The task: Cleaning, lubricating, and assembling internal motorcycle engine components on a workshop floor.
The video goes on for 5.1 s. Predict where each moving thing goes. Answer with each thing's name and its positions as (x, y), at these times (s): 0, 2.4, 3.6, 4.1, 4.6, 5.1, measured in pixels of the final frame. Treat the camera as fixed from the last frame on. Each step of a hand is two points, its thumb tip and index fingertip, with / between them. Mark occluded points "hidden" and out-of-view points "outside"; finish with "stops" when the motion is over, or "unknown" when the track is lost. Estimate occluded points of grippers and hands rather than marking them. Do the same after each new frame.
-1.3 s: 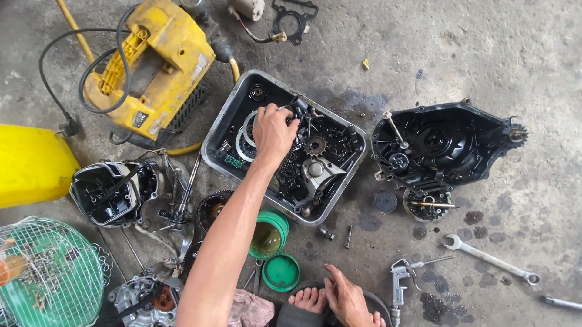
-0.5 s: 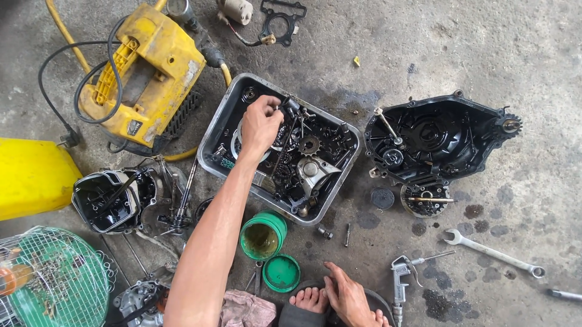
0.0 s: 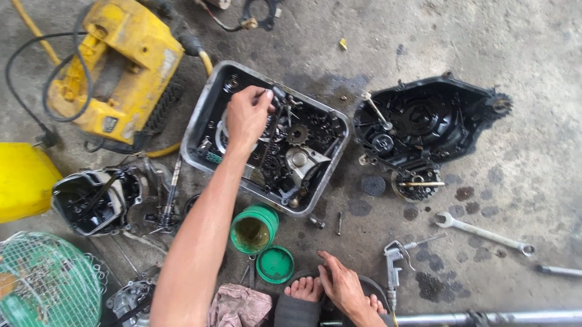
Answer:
small steel shaft: (422, 184) (337, 210) (330, 203) (330, 181) (328, 200) (321, 178)
grey oil bottle with red cap: hidden outside (209, 230) (222, 263) (207, 230) (221, 248)
left hand: (270, 97)/(270, 96) outside (238, 225)/(245, 204) (260, 270)/(264, 240) (239, 226)/(236, 197) (252, 251)/(254, 222)
right hand: (323, 272)/(322, 254) (345, 192)/(330, 213) (316, 173)/(305, 176) (327, 163)/(322, 157) (321, 169)/(313, 190) (315, 159)/(310, 156)

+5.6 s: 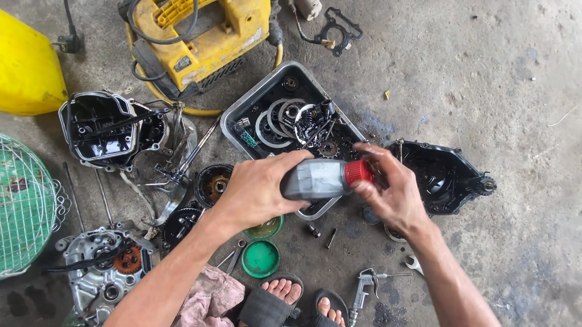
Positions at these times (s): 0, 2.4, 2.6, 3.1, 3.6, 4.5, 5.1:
small steel shaft: hidden (446, 260) (456, 266) (480, 283) (518, 273) (506, 270) (501, 264)
silver air blow gun with coiled hose: (365, 283) (365, 283) (365, 283) (378, 276) (399, 279) (410, 293) (459, 295)
left hand: (301, 206)/(310, 157) (330, 282)/(330, 264) (374, 284)/(379, 255) (385, 283)/(391, 262) (424, 277)/(440, 262) (436, 281)/(444, 268) (487, 296)/(482, 291)
right hand: (354, 181)/(355, 152) (450, 255)/(448, 239) (462, 266)/(461, 249) (492, 272)/(487, 254) (531, 262)/(529, 243) (515, 266)/(505, 236) (510, 255)/(497, 232)

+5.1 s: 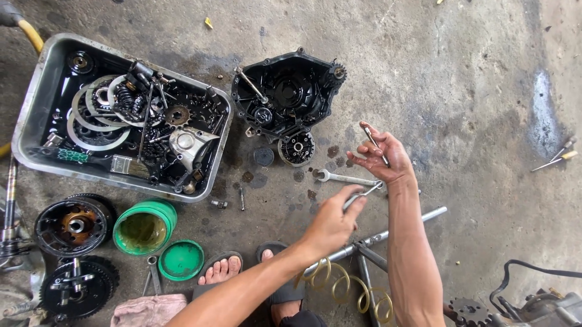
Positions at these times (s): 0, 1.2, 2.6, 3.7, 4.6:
small steel shaft: (376, 146) (372, 147) (375, 159) (380, 268) outside
silver air blow gun with coiled hose: (353, 200) (334, 169) (324, 155) (292, 193) (269, 201)
left hand: (361, 198)/(362, 190) (339, 158)/(345, 154) (336, 149)/(340, 146) (312, 226)/(308, 210) outside/(447, 320)
right hand: (378, 135)/(363, 120) (373, 136)/(358, 122) (373, 147)/(357, 130) (386, 279)/(381, 243) outside

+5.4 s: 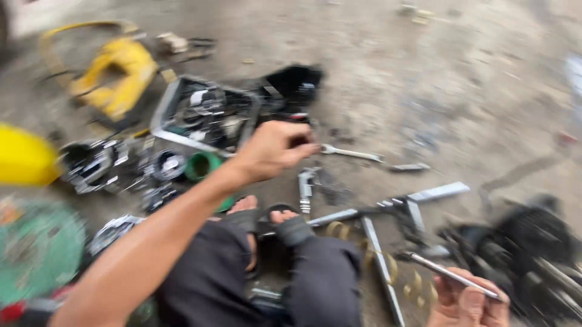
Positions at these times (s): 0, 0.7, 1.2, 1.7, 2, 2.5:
small steel shaft: (455, 276) (326, 220) (267, 195) (185, 231) (182, 249) hidden
pink rag: (193, 261) (193, 261) (160, 285) (171, 264) (177, 265) (186, 256)
left hand: (311, 151)/(311, 150) (192, 309)/(180, 289) (164, 262)/(164, 259) (196, 267)/(197, 255) (177, 275)/(177, 262) (164, 239)/(166, 235)

